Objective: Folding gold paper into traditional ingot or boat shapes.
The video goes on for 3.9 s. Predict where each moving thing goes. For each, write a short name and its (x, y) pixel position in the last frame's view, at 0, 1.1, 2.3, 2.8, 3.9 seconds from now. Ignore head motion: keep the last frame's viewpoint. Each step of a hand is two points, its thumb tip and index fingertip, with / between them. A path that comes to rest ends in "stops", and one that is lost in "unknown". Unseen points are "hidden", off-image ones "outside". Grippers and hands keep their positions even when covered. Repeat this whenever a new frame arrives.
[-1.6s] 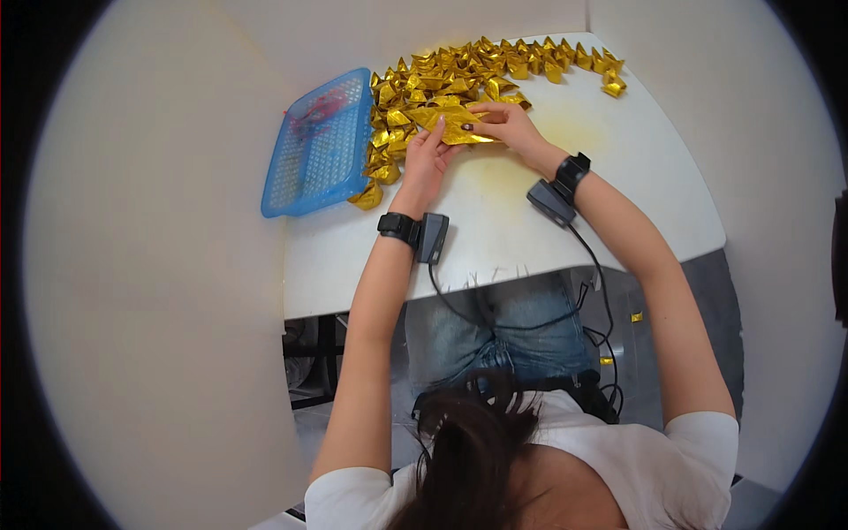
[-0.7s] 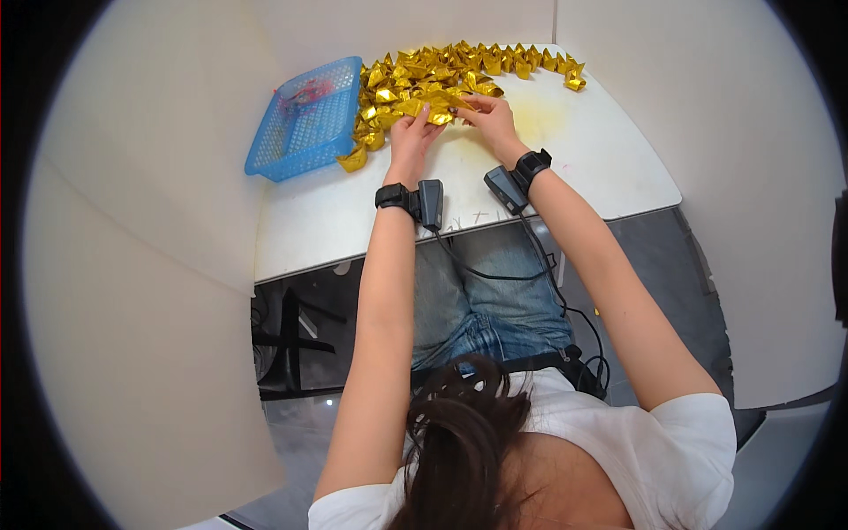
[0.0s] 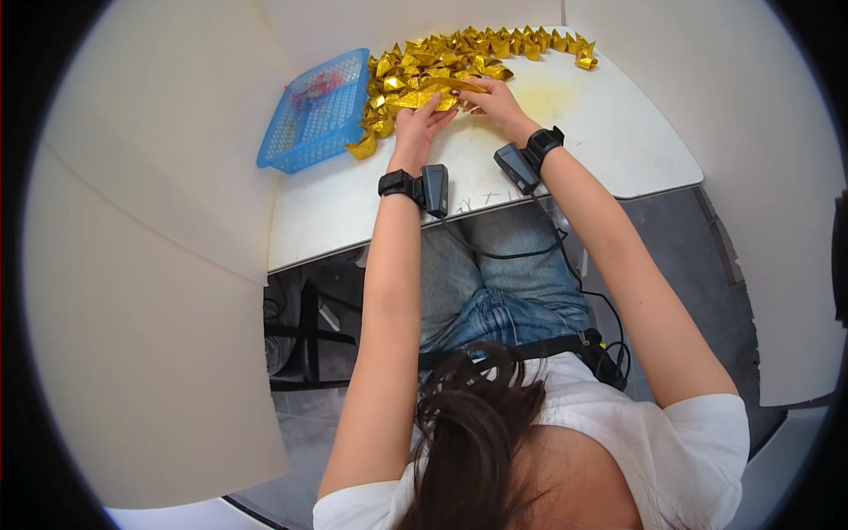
gold paper sheet folded into an ingot: (441, 95) (441, 109) (429, 114) (434, 115) (446, 108)
left hand: (438, 96)/(441, 95) (422, 106)/(423, 98) (436, 114)/(438, 102) (434, 114)/(443, 109) (435, 106)/(441, 96)
right hand: (460, 93)/(455, 88) (453, 117)/(437, 108) (465, 108)/(450, 99) (468, 94)/(453, 94) (464, 95)/(466, 89)

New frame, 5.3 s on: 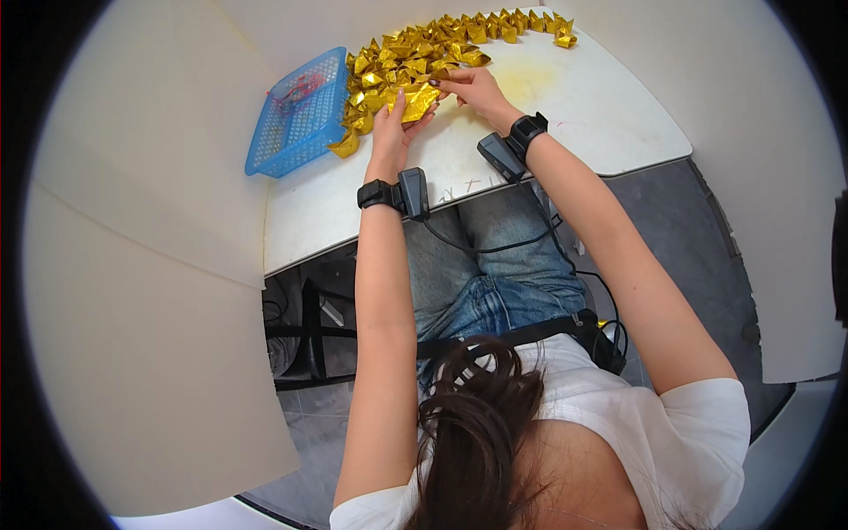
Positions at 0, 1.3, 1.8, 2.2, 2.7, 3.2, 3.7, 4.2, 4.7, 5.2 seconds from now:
gold paper sheet folded into an ingot: (417, 101) (419, 101) (424, 103) (425, 104) (417, 103) (407, 96) (408, 89) (420, 98) (432, 112) (432, 104)
left hand: (403, 93)/(418, 93) (412, 99)/(418, 96) (409, 94)/(421, 90) (425, 107)/(418, 86) (426, 111)/(411, 84) (400, 102)/(389, 89) (399, 96)/(412, 96) (421, 102)/(417, 95) (433, 110)/(432, 102) (426, 107)/(422, 98)
right hand: (440, 84)/(438, 84) (436, 91)/(425, 80) (435, 92)/(428, 80) (435, 89)/(428, 80) (426, 97)/(425, 85) (435, 101)/(425, 97) (435, 101)/(423, 91) (432, 92)/(424, 90) stops

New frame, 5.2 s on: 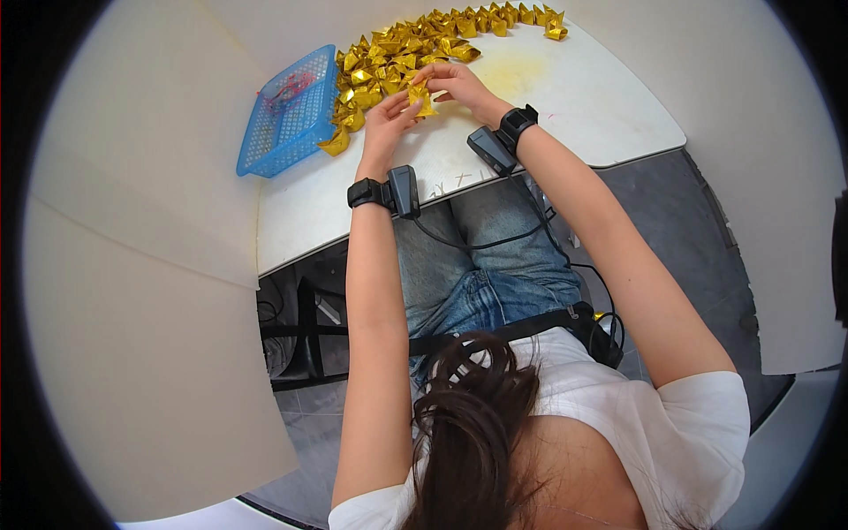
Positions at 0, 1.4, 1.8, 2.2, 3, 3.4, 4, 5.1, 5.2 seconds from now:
gold paper sheet folded into an ingot: (421, 99) (410, 98) (407, 102) (404, 105) (412, 98) (408, 97) (411, 93) (407, 105) (407, 105)
left hand: (416, 103)/(411, 94) (394, 94)/(402, 85) (392, 97)/(400, 84) (390, 98)/(399, 88) (395, 93)/(404, 82) (396, 93)/(404, 82) (403, 99)/(403, 89) (415, 107)/(409, 91) (415, 107)/(409, 90)
right hand: (426, 85)/(414, 83) (423, 90)/(410, 84) (420, 96)/(414, 90) (419, 101)/(414, 97) (421, 90)/(418, 81) (419, 84)/(413, 82) (420, 81)/(410, 82) (420, 92)/(417, 95) (420, 92)/(417, 95)

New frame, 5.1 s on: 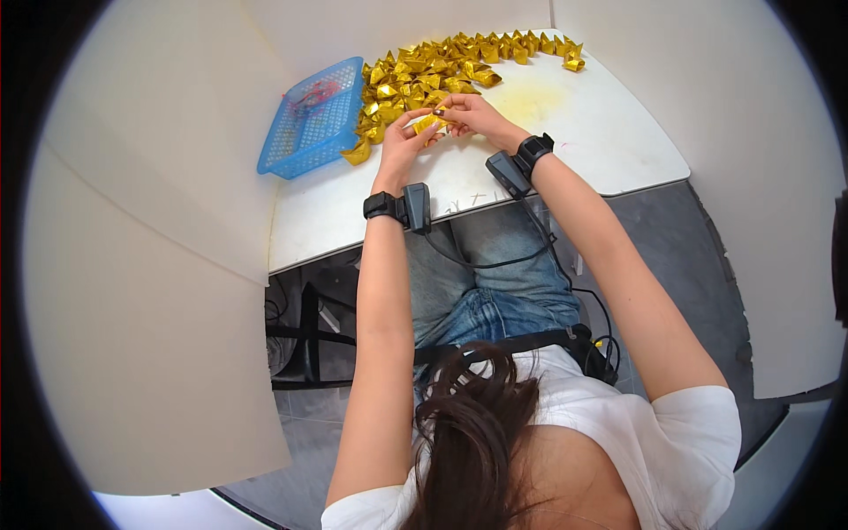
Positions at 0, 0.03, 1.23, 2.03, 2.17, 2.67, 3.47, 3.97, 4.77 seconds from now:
gold paper sheet folded into an ingot: (429, 125) (429, 124) (436, 115) (442, 123) (442, 121) (438, 116) (439, 116) (425, 116) (418, 106)
left hand: (437, 127)/(433, 111) (437, 127)/(432, 111) (427, 119)/(428, 114) (431, 120)/(431, 120) (429, 119)/(431, 120) (421, 115)/(427, 116) (415, 110)/(419, 111) (404, 108)/(411, 119) (396, 109)/(410, 109)
right hand: (443, 113)/(439, 116) (442, 113)/(439, 116) (445, 101)/(435, 110) (443, 101)/(440, 109) (443, 101)/(446, 112) (441, 105)/(436, 113) (443, 99)/(445, 107) (439, 104)/(434, 110) (445, 104)/(430, 99)

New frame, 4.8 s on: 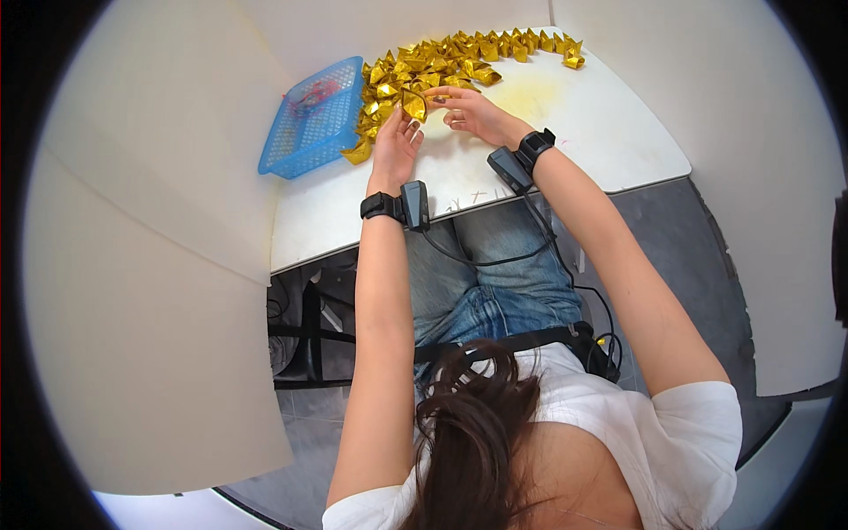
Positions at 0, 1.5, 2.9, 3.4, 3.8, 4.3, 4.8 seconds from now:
gold paper sheet folded into an ingot: (413, 105) (552, 62) (511, 60) (507, 69) stops
left hand: (395, 108)/(408, 107) (414, 111)/(421, 109) (411, 117)/(420, 117) (417, 115)/(426, 116) (417, 113)/(423, 109) (405, 112)/(397, 106) (413, 111)/(403, 101)
right hand: (443, 102)/(428, 97) (534, 75)/(540, 73) (507, 66)/(509, 55) (520, 56)/(520, 52) (494, 58)/(472, 56) (443, 90)/(425, 90) (440, 103)/(426, 100)

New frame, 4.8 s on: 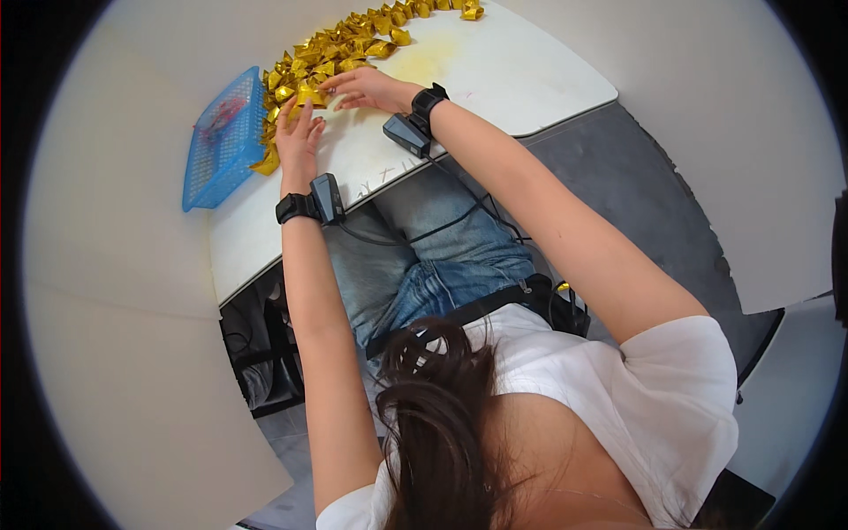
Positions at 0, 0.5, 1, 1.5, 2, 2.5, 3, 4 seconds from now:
gold paper ingot: (310, 95) (318, 100) (325, 110) (322, 104) (331, 102) (318, 105) (323, 106) (330, 112)
left hand: (309, 106)/(300, 99) (317, 106)/(313, 104) (315, 104)/(314, 101) (306, 108)/(311, 100) (311, 105)/(312, 102) (299, 111)/(296, 119) (313, 112)/(312, 121) (315, 113)/(318, 122)
right hand: (334, 91)/(321, 91) (331, 110)/(325, 101) (332, 105)/(329, 106) (338, 94)/(334, 101) (337, 96)/(334, 106) (335, 85)/(328, 93) (331, 107)/(328, 101) (330, 112)/(337, 113)

